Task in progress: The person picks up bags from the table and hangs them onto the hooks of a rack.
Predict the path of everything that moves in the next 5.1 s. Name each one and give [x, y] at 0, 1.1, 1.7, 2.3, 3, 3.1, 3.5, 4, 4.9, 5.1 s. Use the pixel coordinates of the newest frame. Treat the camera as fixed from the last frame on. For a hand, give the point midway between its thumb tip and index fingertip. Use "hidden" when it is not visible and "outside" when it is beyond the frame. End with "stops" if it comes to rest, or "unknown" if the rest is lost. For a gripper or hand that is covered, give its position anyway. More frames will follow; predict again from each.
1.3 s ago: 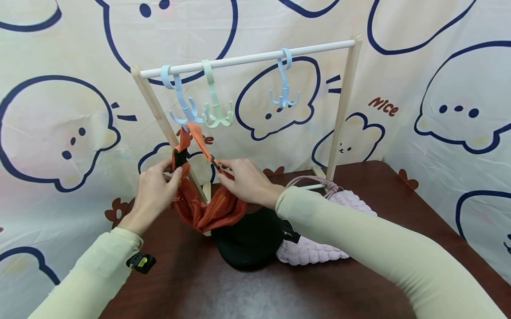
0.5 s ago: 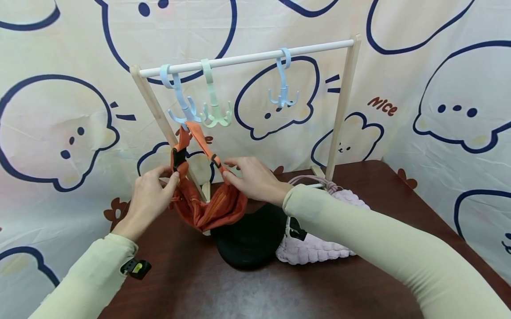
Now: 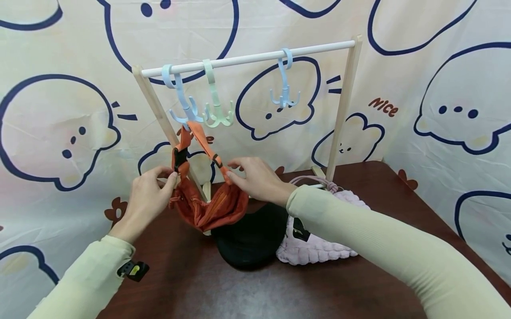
left hand: [170, 172] [170, 180] [176, 188] [187, 199] [195, 209] [196, 211] [200, 215] [207, 223] [220, 235] [220, 237]
right hand: [221, 170] [238, 175] [250, 186] [260, 194] [269, 202] [270, 204] [273, 208] [276, 211] stops

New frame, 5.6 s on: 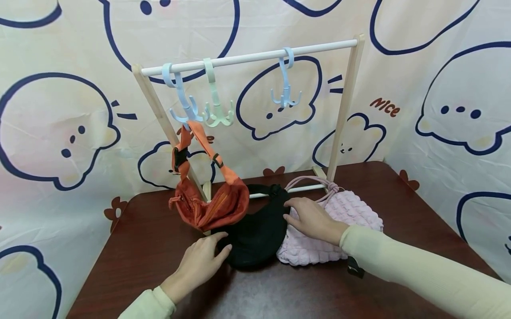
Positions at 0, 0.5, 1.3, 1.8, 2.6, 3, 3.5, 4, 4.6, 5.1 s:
black shoulder bag: [253, 240] [254, 241] [257, 246] [255, 252] [253, 254] [256, 266] [256, 274] [255, 279] stops
left hand: [225, 239] [229, 244] [231, 246] [224, 232] [221, 230] [219, 228] [219, 221] [218, 229] [218, 235] [219, 237]
right hand: [279, 210] [277, 207] [276, 209] [275, 206] [271, 199] [272, 200] [270, 209] [269, 212] [268, 213] [273, 214]

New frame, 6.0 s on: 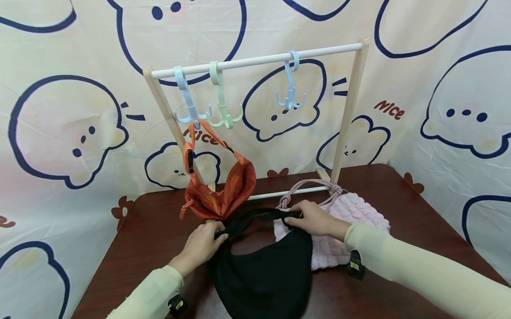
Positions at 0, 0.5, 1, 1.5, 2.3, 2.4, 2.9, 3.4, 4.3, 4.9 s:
black shoulder bag: [263, 283] [263, 285] [263, 284] [266, 284] [270, 284] [270, 284] [272, 284] [274, 284] [272, 278] [273, 273]
left hand: [221, 234] [218, 233] [216, 233] [219, 234] [219, 236] [219, 236] [219, 234] [219, 231] [216, 223] [213, 217]
right hand: [281, 221] [284, 223] [289, 221] [295, 223] [304, 230] [305, 230] [308, 227] [310, 225] [311, 214] [313, 210]

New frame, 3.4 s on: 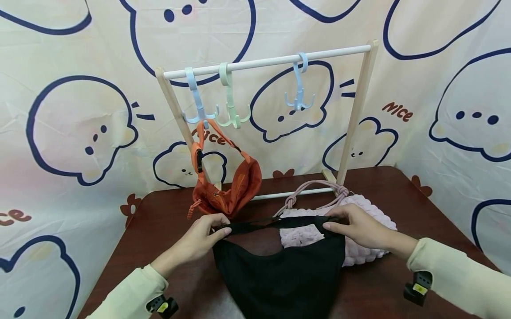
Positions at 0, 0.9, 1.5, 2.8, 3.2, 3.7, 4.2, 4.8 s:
black shoulder bag: [279, 283] [279, 277] [279, 272] [277, 255] [275, 253] [273, 249] [271, 246] [268, 243]
left hand: [226, 230] [223, 221] [221, 216] [218, 204] [217, 201] [216, 196] [214, 194] [211, 191]
right hand: [316, 226] [318, 214] [319, 211] [316, 201] [315, 196] [312, 192] [309, 190] [304, 185]

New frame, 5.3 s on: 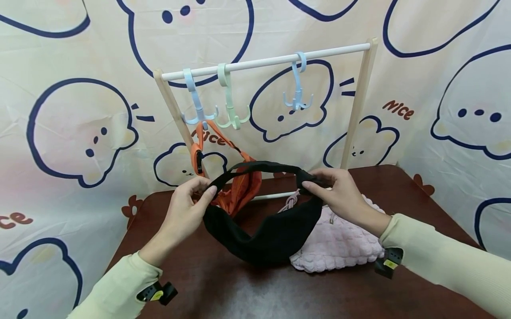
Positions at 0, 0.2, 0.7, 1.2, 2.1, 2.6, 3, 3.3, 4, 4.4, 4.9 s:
black shoulder bag: [266, 241] [265, 241] [263, 238] [261, 236] [257, 230] [255, 228] [255, 226] [253, 223] [251, 218] [249, 216] [248, 213]
left hand: [211, 189] [211, 188] [210, 184] [209, 180] [207, 172] [206, 165] [205, 160] [204, 157] [203, 150] [201, 146] [200, 141]
right hand: [298, 183] [297, 181] [294, 178] [291, 174] [285, 166] [282, 161] [281, 157] [279, 153] [273, 146] [271, 144] [269, 141]

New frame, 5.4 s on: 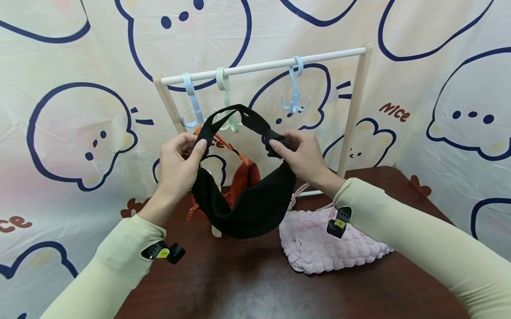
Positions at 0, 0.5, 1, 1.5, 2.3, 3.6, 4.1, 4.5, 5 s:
black shoulder bag: [247, 214] [247, 213] [246, 215] [247, 216] [247, 220] [249, 226] stops
left hand: [200, 142] [201, 141] [201, 144] [201, 147] [204, 151] [210, 166] [213, 167] [214, 168] [217, 169]
right hand: [267, 142] [267, 143] [264, 146] [264, 149] [263, 155] [263, 167] [261, 170] stops

